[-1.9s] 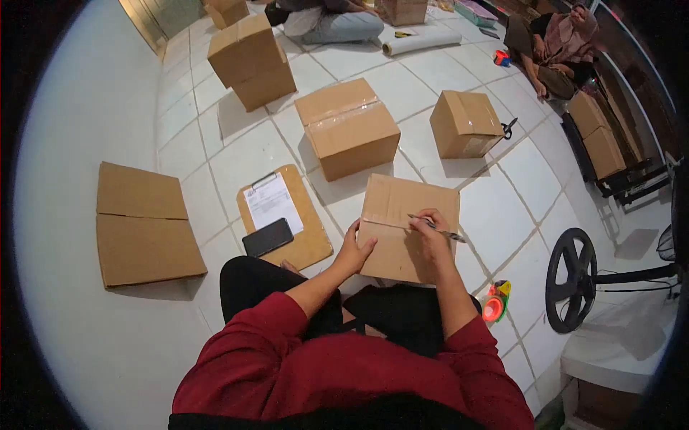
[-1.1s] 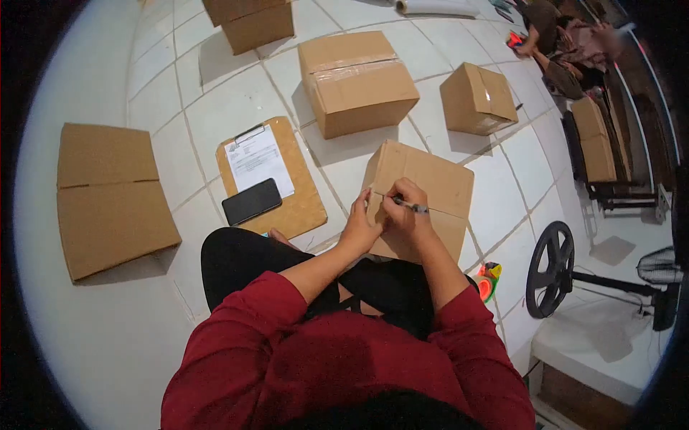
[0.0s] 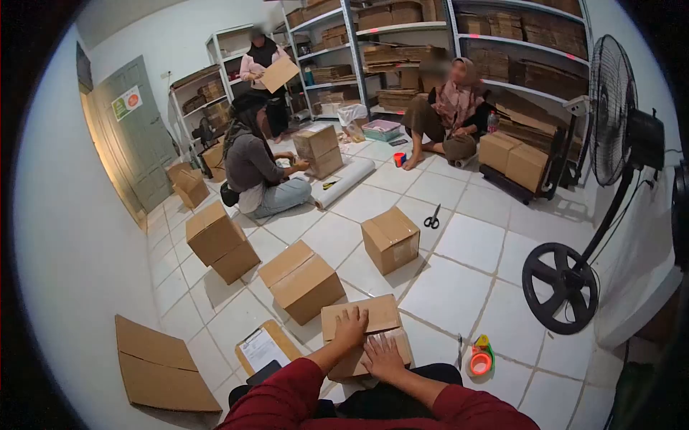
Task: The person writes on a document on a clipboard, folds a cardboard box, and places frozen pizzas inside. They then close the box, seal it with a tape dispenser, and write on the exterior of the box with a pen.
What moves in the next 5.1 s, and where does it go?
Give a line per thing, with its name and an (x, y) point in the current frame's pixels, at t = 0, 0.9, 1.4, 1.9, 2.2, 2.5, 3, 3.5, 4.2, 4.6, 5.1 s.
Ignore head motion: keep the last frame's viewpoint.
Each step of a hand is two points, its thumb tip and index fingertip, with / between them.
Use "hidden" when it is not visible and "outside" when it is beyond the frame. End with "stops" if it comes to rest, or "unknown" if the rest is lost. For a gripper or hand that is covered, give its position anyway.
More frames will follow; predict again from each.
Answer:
cardboard box of pizzas: (365, 335) (360, 334) (350, 342) (335, 342) (341, 356) (337, 372) (350, 374) (353, 363) (352, 342) (357, 343) (359, 342)
left hand: (364, 327)/(366, 310) (351, 306)/(344, 304) (351, 307)/(344, 309) (334, 277)/(325, 259) (124, 165)/(115, 167) (190, 328)/(195, 314) outside/(316, 420) (321, 366)/(325, 356) (353, 379)/(332, 351) (348, 375)/(334, 352) (373, 374)/(370, 365)
right hand: (365, 358)/(367, 346) (350, 347)/(362, 339) (348, 352)/(359, 349) (361, 385)/(367, 376) (375, 411)/(367, 380) (373, 414)/(366, 384) (384, 384)/(386, 380) (369, 407)/(377, 390) (363, 364)/(363, 355) (355, 366)/(360, 359) (399, 350)/(415, 327)

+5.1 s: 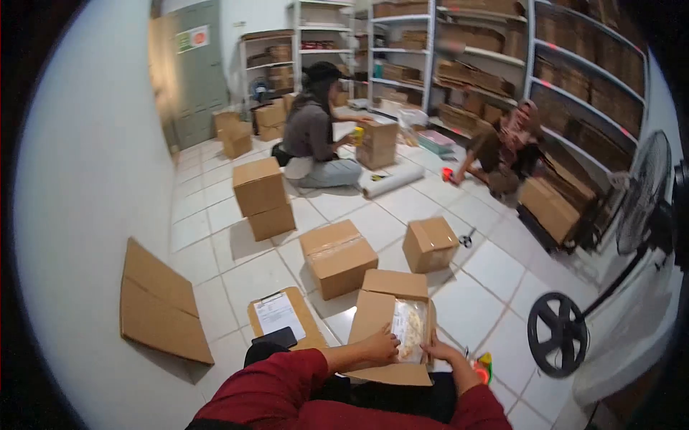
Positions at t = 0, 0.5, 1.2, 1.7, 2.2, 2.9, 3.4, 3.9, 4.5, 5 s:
cardboard box of pizzas: (393, 328) (387, 336) (383, 335) stops
wrapped frozen pizza: (408, 330) (386, 327) (389, 327) (378, 316) (256, 397) (267, 385) (269, 391) (270, 391) hidden hidden
wrapped frozen pizza: hidden hidden hidden hidden (385, 335) (386, 331) (389, 330) (363, 322) (260, 396) (261, 392)
left hand: (394, 361)/(391, 352) (354, 366)/(348, 334) (360, 376)/(354, 349) (327, 343)/(317, 324) (217, 379)/(233, 378) (229, 373)/(240, 370) (227, 385)/(236, 380) (226, 387)/(230, 380) (210, 382)/(230, 381) (211, 377)/(234, 375)
right hand: (419, 345)/(436, 328) (408, 334)/(420, 336) (407, 335)/(422, 325) (385, 328)/(397, 312) (377, 331)/(391, 335) (404, 336)/(403, 333) (403, 329)/(404, 327) (386, 341)/(392, 327) (401, 331)/(409, 337) (398, 338)/(409, 342)

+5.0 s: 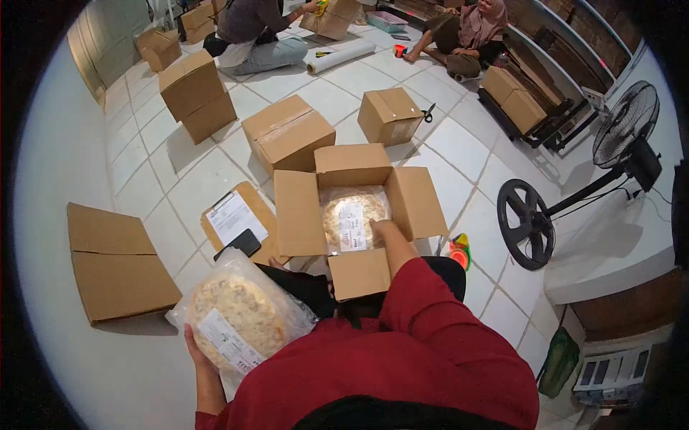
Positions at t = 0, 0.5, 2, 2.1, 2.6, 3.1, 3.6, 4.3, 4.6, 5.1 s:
wrapped frozen pizza: (239, 320) (239, 321) (229, 325) (229, 324) hidden hidden hidden (239, 308) (238, 306) (230, 308)
wrapped frozen pizza: (354, 220) (357, 214) (387, 186) (399, 179) (219, 310) (214, 315) (221, 309) (365, 179) (343, 214) (313, 227)
left hand: (184, 326)/(206, 311) (185, 329)/(203, 314) (168, 320)/(189, 309) (168, 319)/(189, 309) (170, 319)/(194, 305) (168, 319)/(190, 304) (186, 319)/(185, 317) (187, 315)/(197, 307) (185, 314)/(198, 306) (184, 327)/(207, 311)
right hand: (367, 220)/(379, 224) (365, 208)/(366, 209) (402, 186)/(413, 174) (416, 179)/(425, 164) (270, 287)/(274, 267) (252, 297)/(263, 272) (259, 298)/(263, 276) (396, 177)/(391, 166) (354, 221)/(363, 204) (257, 291)/(263, 269)

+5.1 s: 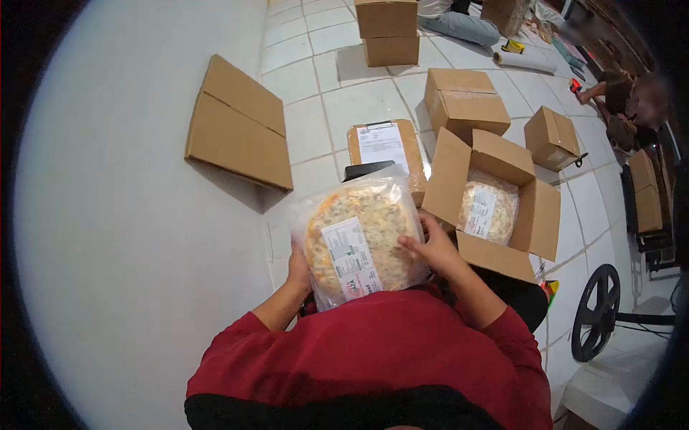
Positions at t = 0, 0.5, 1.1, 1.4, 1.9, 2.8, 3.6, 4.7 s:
cardboard box of pizzas: (493, 204) (493, 204) (493, 204) (493, 204) (512, 219) (505, 216) (519, 219) (517, 226)
wrapped frozen pizza: hidden (355, 233) (450, 218) (520, 215) (523, 213) (523, 213) hidden hidden
wrapped frozen pizza: (358, 239) (467, 194) (489, 221) hidden hidden hidden hidden hidden
left hand: (292, 232)/(324, 228) (325, 239)/(330, 229) (383, 220)/(380, 198) (484, 189)/(471, 175) (495, 218)/(500, 201) (487, 161)/(480, 139) (490, 227)/(493, 205) (508, 225)/(518, 208)
right hand: (404, 238)/(414, 219) (511, 206)/(507, 191) (509, 221)/(523, 214) (572, 237)/(575, 228) (528, 258)/(520, 247) (549, 265)/(553, 246) (544, 235)/(546, 218) (544, 268)/(550, 262)

